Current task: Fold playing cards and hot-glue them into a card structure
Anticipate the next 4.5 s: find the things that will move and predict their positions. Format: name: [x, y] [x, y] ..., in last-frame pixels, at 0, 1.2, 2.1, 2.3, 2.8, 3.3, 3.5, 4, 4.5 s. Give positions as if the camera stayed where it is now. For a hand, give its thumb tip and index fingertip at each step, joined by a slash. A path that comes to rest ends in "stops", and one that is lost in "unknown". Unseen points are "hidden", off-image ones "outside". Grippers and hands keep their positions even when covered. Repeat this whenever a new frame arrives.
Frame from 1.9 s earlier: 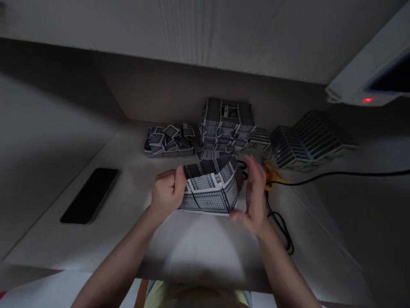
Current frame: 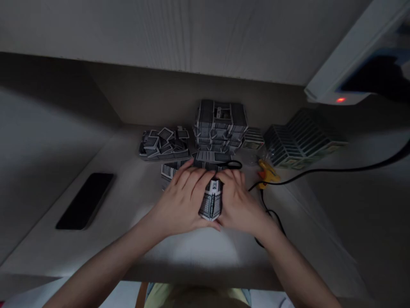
left hand: [222, 227]/[214, 177] [206, 210]/[206, 180] [205, 183]/[209, 178] [205, 182]/[209, 181] [190, 213]/[190, 168] [199, 213]/[200, 174] [202, 213]/[204, 177] [195, 196]/[198, 173] [201, 184]/[201, 179]
right hand: [211, 207]/[212, 181] [216, 210]/[215, 178] [209, 212]/[210, 176] [209, 211]/[208, 177] [215, 210]/[217, 171] [214, 211]/[215, 172] [213, 212]/[214, 174] [215, 219]/[217, 171] [223, 182]/[220, 181]

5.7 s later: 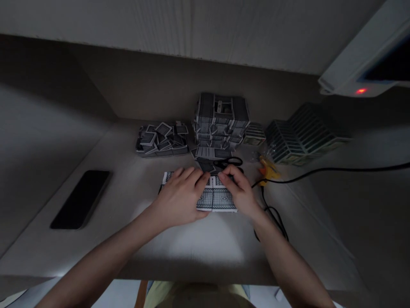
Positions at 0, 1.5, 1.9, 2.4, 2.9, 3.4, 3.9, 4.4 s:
left hand: [208, 208]/[209, 178] [177, 181]/[194, 173] [180, 195]/[177, 198] [187, 172]/[191, 173] [183, 168]/[186, 171] stops
right hand: [222, 175]/[223, 182] [226, 176]/[222, 169] [227, 170]/[226, 165] [218, 173]/[216, 162] [201, 168]/[200, 171] [199, 170]/[199, 171] [195, 171]/[191, 171] [198, 174]/[190, 172]

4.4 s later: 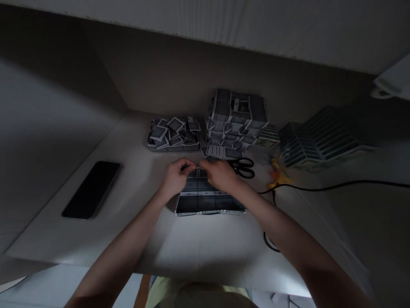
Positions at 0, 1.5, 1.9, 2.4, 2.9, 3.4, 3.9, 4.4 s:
open playing-card box: [208, 193] [202, 213] [203, 214] [213, 215] [214, 215] [215, 215] [212, 219] [209, 218]
yellow hot glue gun: [279, 175] [279, 175] [279, 175] [279, 175] [279, 175] [279, 175] [281, 173] [288, 174]
left hand: [194, 166]/[196, 168] [189, 171]/[196, 170] [192, 169]/[196, 169] [186, 168]/[192, 160] [198, 190]/[204, 166] [200, 191]/[207, 172] [195, 181]/[205, 173] [187, 182]/[198, 174]
right hand: [210, 172]/[201, 170] [202, 172]/[198, 175] [202, 172]/[196, 170] [225, 179]/[221, 161] [217, 176]/[210, 173] [216, 174]/[210, 173] [270, 175]/[288, 175] [281, 177]/[297, 179]

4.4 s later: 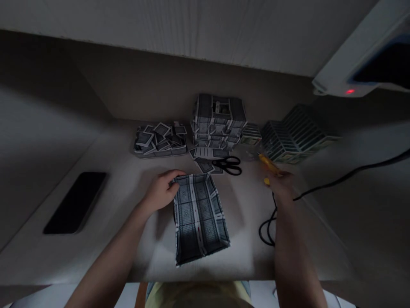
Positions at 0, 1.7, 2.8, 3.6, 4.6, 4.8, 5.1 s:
yellow hot glue gun: [270, 168] [248, 164] [234, 168] [218, 165] [225, 163] [242, 163] [245, 181]
left hand: [176, 184]/[187, 175] [203, 175]/[202, 171] [193, 176]/[195, 175] stops
right hand: [265, 171]/[279, 172] [240, 174]/[254, 157] [226, 179]/[240, 159] [228, 176]/[210, 164] [235, 177]/[219, 158] [244, 176]/[249, 154] [243, 188]/[255, 173]

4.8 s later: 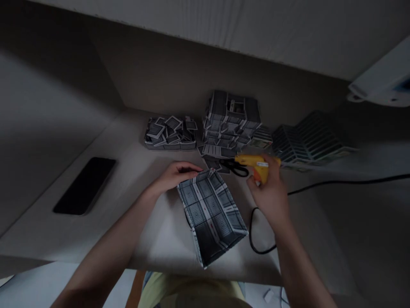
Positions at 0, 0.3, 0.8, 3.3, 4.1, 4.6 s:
yellow hot glue gun: [254, 164] [252, 183] [247, 176] [253, 179] stops
left hand: [199, 174]/[202, 171] [199, 174]/[202, 170] [199, 174]/[202, 171] [206, 174]/[207, 179] stops
right hand: [254, 178]/[261, 156] [249, 190]/[263, 176] [249, 175]/[256, 166] [218, 178]/[209, 173] stops

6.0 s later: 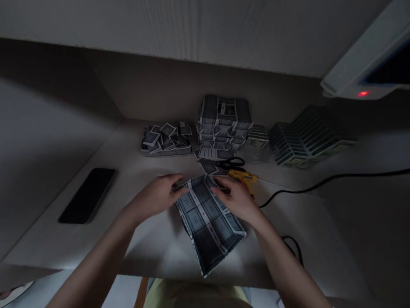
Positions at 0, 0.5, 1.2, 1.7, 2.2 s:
open playing-card box: [209, 222] [199, 218] [187, 213] stops

